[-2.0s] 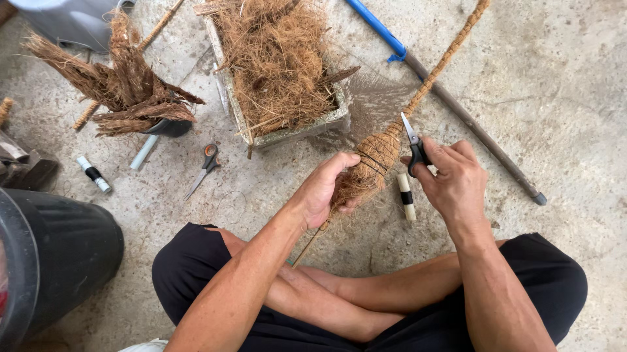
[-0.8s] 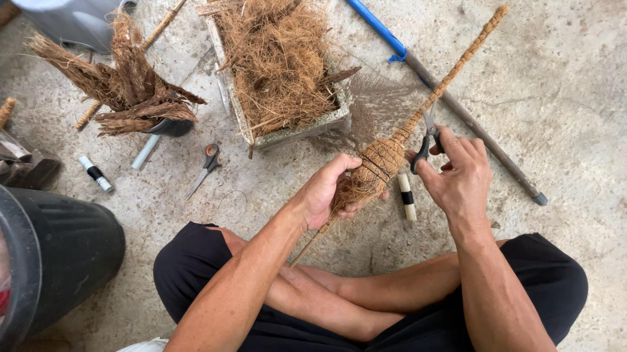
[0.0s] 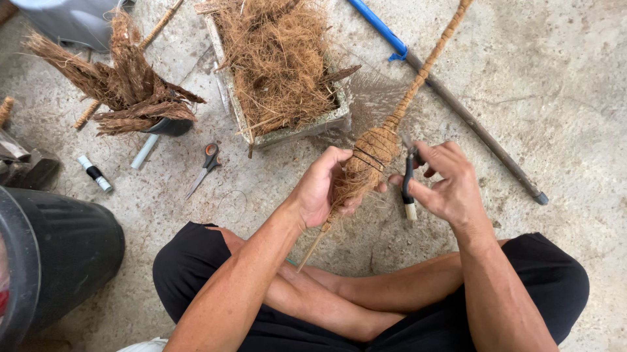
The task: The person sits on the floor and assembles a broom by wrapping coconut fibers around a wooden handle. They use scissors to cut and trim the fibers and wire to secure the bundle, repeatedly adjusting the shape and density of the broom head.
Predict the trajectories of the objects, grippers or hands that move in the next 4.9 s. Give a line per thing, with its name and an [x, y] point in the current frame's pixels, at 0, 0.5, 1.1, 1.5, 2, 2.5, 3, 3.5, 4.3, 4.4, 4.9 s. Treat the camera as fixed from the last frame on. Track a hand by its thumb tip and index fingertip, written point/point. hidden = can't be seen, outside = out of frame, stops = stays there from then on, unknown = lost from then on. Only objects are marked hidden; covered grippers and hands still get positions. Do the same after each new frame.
stick wrapped with coconut fiber (broom): [375, 151] [374, 149] [373, 150] [373, 149] [373, 152] [374, 146] [379, 152] [379, 147] [368, 144] [366, 142] [362, 134]
black-handled scissors: [411, 161] [408, 159] [407, 160] [407, 162] [405, 161] [412, 155] [416, 146] [414, 149] [397, 158] [398, 158] [407, 156]
left hand: [345, 151]/[379, 167] [345, 148]/[379, 164] [352, 152]/[363, 171] [358, 154]/[361, 147] [365, 161]/[360, 148] [361, 158]/[355, 145] [359, 155]/[368, 167] [370, 162]/[363, 145] [350, 146]/[367, 164] [348, 145]/[364, 163] [346, 138]/[365, 154]
right hand: [402, 176]/[412, 144] [410, 177]/[409, 148] [409, 182]/[414, 149] [404, 186]/[414, 155] [403, 186]/[412, 155] [411, 174]/[415, 147] [407, 166]/[422, 142] [409, 164]/[419, 141] [397, 181]/[399, 148] [403, 176]/[403, 152] [399, 176]/[414, 143]

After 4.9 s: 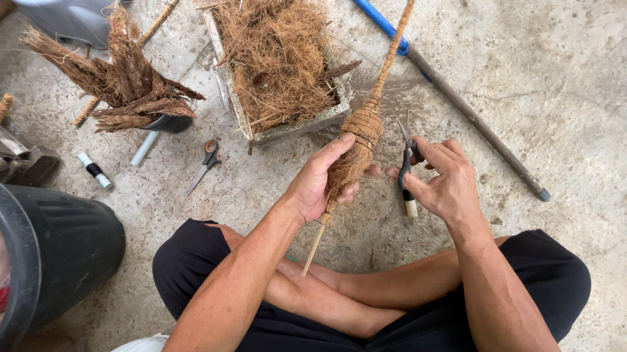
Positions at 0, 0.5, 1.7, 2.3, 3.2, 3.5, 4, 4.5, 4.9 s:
stick wrapped with coconut fiber (broom): [362, 131] [368, 136] [364, 133] [365, 135] [365, 134] [362, 134] [365, 134] [363, 135] [373, 146]
black-handled scissors: [408, 153] [398, 155] [395, 158] [395, 157] [396, 156] [398, 155] [400, 155] [396, 156] [411, 154]
left hand: [345, 136]/[365, 151] [350, 140]/[374, 155] [338, 134]/[366, 158] [339, 137]/[366, 161] [339, 136]/[366, 161] [337, 136]/[364, 162] [338, 135]/[366, 166] [337, 136]/[365, 162] [340, 141]/[376, 164]
right hand: [400, 174]/[415, 140] [394, 178]/[403, 144] [391, 181]/[398, 143] [395, 181]/[400, 146] [394, 178]/[398, 147] [402, 175]/[401, 148] [402, 176]/[402, 148] [398, 179]/[402, 148] [399, 176]/[414, 142]

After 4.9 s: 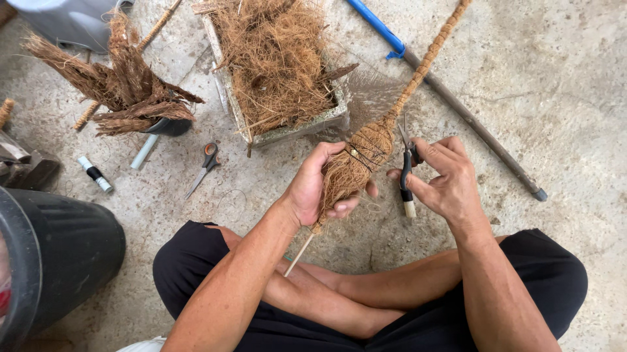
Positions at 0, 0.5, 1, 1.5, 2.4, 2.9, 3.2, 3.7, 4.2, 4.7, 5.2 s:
stick wrapped with coconut fiber (broom): [370, 147] [374, 148] [374, 147] [365, 137] [366, 134] [363, 134] [362, 131] [333, 116] [319, 129] [332, 139] [334, 144]
black-handled scissors: [409, 154] [407, 153] [410, 150] [398, 160] [391, 156] [394, 156] [394, 156] [476, 137] [359, 200] [371, 187] [376, 182]
left hand: [338, 142]/[374, 164] [339, 142]/[380, 171] [340, 140]/[381, 166] [334, 135]/[370, 166] [351, 143]/[357, 142] [358, 149]/[352, 136] [362, 153]/[348, 130] [350, 150]/[329, 108] [346, 152]/[336, 131] [359, 162]/[335, 120] [358, 159]/[339, 124]
right hand: [398, 176]/[411, 142] [406, 169]/[408, 142] [403, 169]/[411, 139] [393, 179]/[401, 143] [394, 180]/[398, 144] [397, 175]/[398, 145] [396, 175]/[400, 145] [453, 147]/[450, 129] [349, 227]/[344, 205] [352, 205]/[362, 178] [359, 201]/[367, 174]

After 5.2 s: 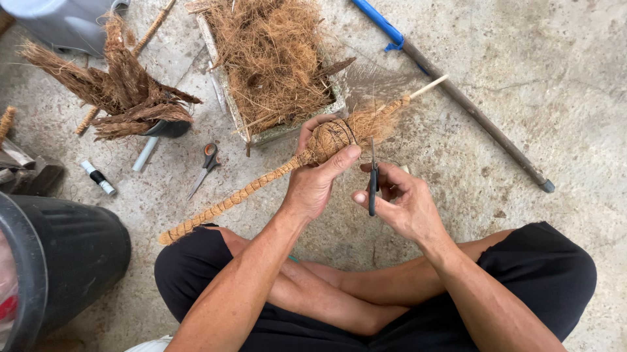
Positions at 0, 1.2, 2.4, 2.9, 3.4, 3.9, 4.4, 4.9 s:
stick wrapped with coconut fiber (broom): [329, 141] [331, 138] [338, 140] [340, 142] [305, 124] [293, 120] [300, 127] [326, 137]
black-handled scissors: [373, 177] [377, 171] [381, 171] [381, 171] [366, 200] [345, 206] [346, 211] [346, 211]
left hand: [353, 155]/[334, 120] [353, 157]/[332, 116] [357, 159]/[340, 123] [358, 163]/[344, 122] [329, 139]/[303, 111] [315, 129]/[290, 107] [325, 131]/[314, 115] [347, 146]/[331, 130]
right hand: [356, 197]/[364, 169] [364, 198]/[367, 167] [369, 197]/[370, 167] [368, 195]/[370, 170] [355, 220]/[356, 187] [357, 221]/[357, 206] [344, 220]/[345, 213] [351, 186]/[355, 174]

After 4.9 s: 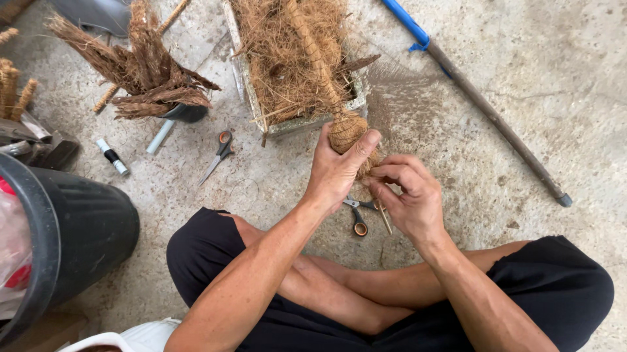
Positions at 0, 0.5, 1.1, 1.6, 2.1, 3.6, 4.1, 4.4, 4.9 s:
stick wrapped with coconut fiber (broom): [348, 132] [357, 131] [365, 131] [378, 140] [364, 135] [235, 96] [214, 88] [220, 84] [244, 84]
left hand: [370, 143]/[351, 126] [382, 143]/[361, 122] [385, 157]/[380, 126] [394, 170]/[385, 125] [385, 158]/[378, 126] [277, 103]/[267, 98] [260, 102]/[239, 82] [262, 96]/[236, 76] [282, 100]/[263, 79]
right hand: [370, 183]/[374, 171] [385, 173]/[392, 167] [389, 181]/[385, 164] [395, 173]/[404, 157] [379, 179]/[386, 156] [391, 157]/[392, 147] [335, 68]/[341, 57] [334, 63]/[338, 56] [346, 65]/[359, 40]

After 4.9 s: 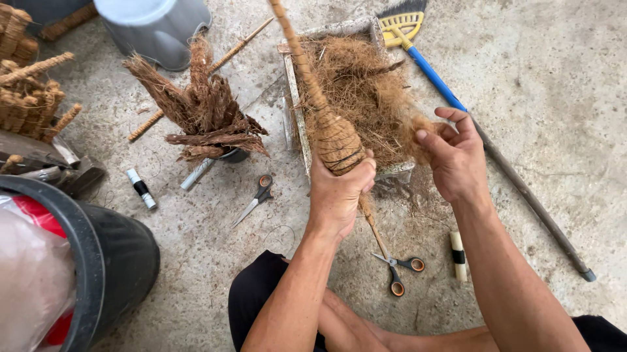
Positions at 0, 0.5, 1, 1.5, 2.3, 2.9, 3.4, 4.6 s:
stick wrapped with coconut fiber (broom): [337, 143] [381, 157] [383, 159] [389, 169] [388, 160] [420, 180] [422, 184] [420, 189]
tuft of coconut fiber: [417, 137] [442, 161] [442, 201] [492, 211] [461, 253] [434, 223] hidden hidden
left hand: [374, 163]/[356, 141] [413, 186]/[406, 163] [413, 192]/[395, 150] [412, 201]/[393, 164] [420, 192]/[415, 177] [419, 189]/[425, 172] [452, 221]/[431, 170] [446, 224]/[435, 177]
right hand: [422, 134]/[437, 114] [441, 188]/[444, 181] [444, 213]/[454, 193] [491, 213]/[509, 181] [457, 253]/[450, 250] [431, 245]/[437, 230] [446, 240]/[485, 221] [434, 225]/[465, 196]

